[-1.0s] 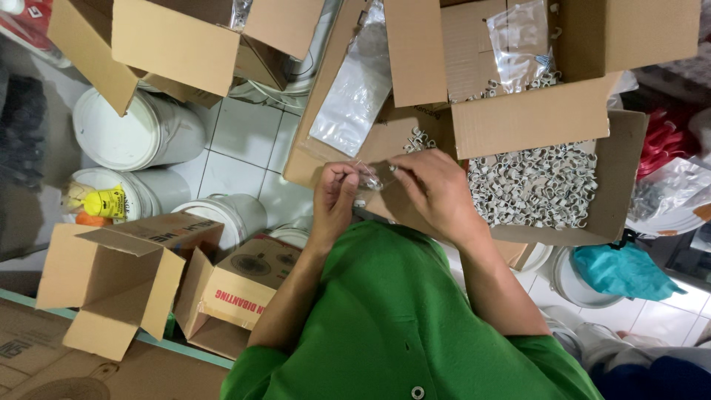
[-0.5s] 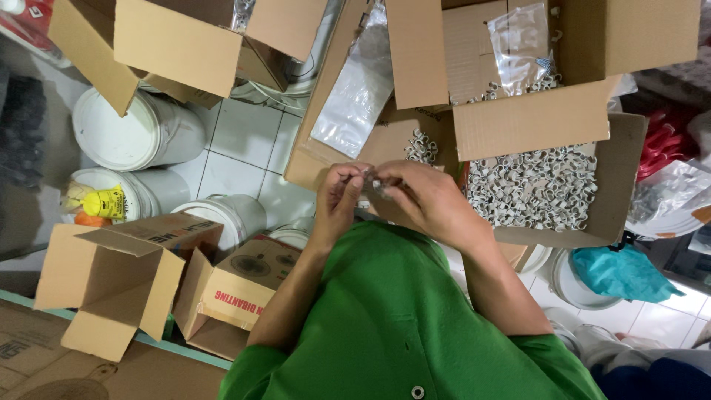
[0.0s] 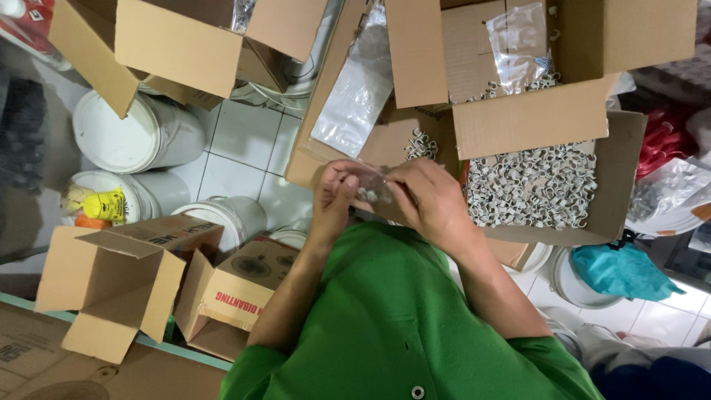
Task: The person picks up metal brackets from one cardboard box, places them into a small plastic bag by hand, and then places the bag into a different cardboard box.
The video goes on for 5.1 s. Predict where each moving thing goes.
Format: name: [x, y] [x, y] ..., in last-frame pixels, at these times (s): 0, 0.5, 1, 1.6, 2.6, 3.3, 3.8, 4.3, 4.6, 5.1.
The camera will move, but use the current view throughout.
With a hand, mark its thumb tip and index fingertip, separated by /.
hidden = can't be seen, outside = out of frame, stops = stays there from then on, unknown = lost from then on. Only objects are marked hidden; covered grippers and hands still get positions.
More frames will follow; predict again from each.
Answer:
small clear plastic bag: [371, 188] [357, 181] [362, 186] [366, 185] [373, 190] [376, 191] [362, 189] [364, 188] [367, 188] [370, 185]
few small gray brackets: hidden [407, 175] [406, 170] [404, 164] [387, 182] hidden hidden hidden hidden hidden
handful of small gray brackets: [420, 144] [420, 144] [420, 144] [420, 144] [420, 144] [420, 144] [420, 144] [412, 151] [407, 155] [401, 160]
left hand: [353, 178]/[363, 172] [334, 169]/[343, 170] [345, 174]/[352, 174] [353, 178]/[361, 175] [363, 184]/[369, 179] [366, 183]/[375, 179] [333, 172]/[345, 176] [340, 174]/[352, 177] [345, 176]/[357, 176] [350, 171]/[365, 174]
right hand: [389, 190]/[391, 179] [426, 187]/[412, 160] [408, 185]/[398, 167] [407, 161]/[406, 151] [393, 184]/[390, 175] [391, 198]/[386, 187] [422, 172]/[416, 154] [405, 175]/[402, 140] [405, 170]/[394, 147] [406, 158]/[406, 148]

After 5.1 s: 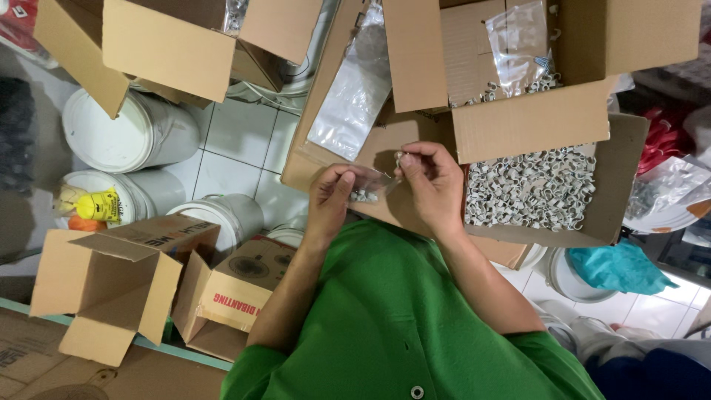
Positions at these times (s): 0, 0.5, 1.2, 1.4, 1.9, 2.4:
handful of small gray brackets: [401, 161] [402, 168] [390, 179] [391, 176] [389, 177] [387, 183]
right hand: [406, 159]/[406, 149] [403, 174]/[405, 160] [393, 184]/[388, 170] [393, 181]/[392, 167] [390, 180]/[391, 166] [391, 185]/[388, 174]

